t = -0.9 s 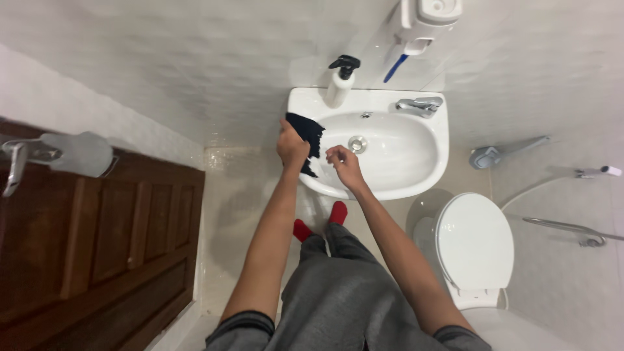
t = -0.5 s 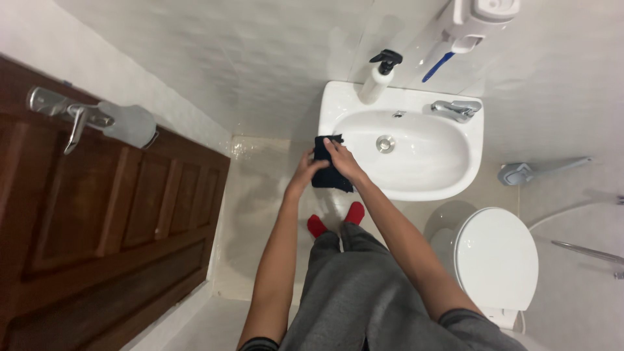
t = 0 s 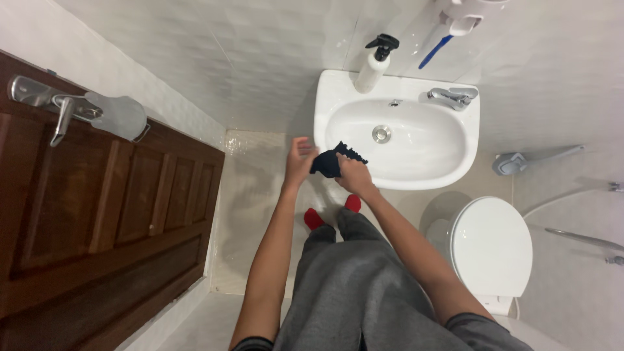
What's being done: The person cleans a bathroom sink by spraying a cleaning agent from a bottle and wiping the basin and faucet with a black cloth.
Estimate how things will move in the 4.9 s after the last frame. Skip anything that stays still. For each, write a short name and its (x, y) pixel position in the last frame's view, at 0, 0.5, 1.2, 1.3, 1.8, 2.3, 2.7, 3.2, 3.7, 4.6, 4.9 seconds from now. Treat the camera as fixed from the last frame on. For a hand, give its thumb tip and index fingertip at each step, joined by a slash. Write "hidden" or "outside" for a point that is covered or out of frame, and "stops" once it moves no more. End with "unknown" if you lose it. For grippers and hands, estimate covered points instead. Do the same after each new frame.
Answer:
black cloth: (334, 161) (332, 168) (330, 157) (337, 153) (345, 143) (375, 127) (390, 130) (373, 147) (375, 147) (325, 145) (318, 145)
left hand: (318, 149)/(307, 138) (326, 157)/(323, 159) (327, 139)/(334, 133) (332, 144)/(339, 127) (344, 129)/(341, 107) (363, 136)/(365, 106) (360, 118)/(357, 115) (377, 126)/(370, 131) (369, 124)/(371, 129) (311, 128)/(311, 134) (290, 129)/(280, 124)
right hand: (337, 180)/(339, 151) (333, 178)/(333, 144) (337, 158)/(341, 135) (341, 146)/(345, 131) (352, 149)/(356, 134) (398, 121)/(401, 105) (400, 127)/(391, 112) (399, 127)/(388, 115) (386, 135)/(384, 117) (338, 163)/(336, 161) (320, 158)/(325, 139)

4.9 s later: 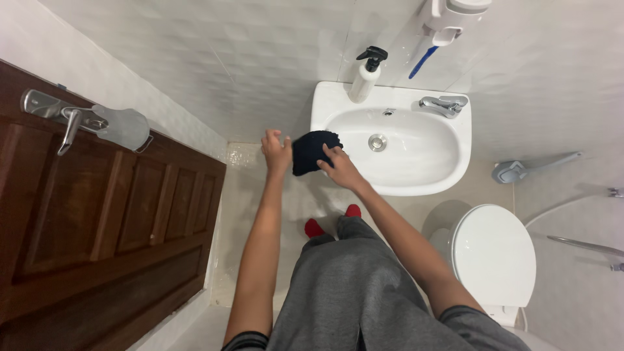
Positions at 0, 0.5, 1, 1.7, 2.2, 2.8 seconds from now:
black cloth: (315, 151) (324, 149) (328, 127) (326, 153) (323, 139) (331, 142)
left hand: (288, 136)/(278, 132) (327, 148)/(309, 152) (331, 130)/(305, 105) (329, 155)/(307, 144) (321, 148)/(302, 128) (330, 143)/(306, 120)
right hand: (317, 164)/(322, 145) (343, 160)/(344, 151) (356, 159)/(356, 151) (340, 165)/(340, 158) (355, 170)/(353, 164) (353, 167)/(352, 160)

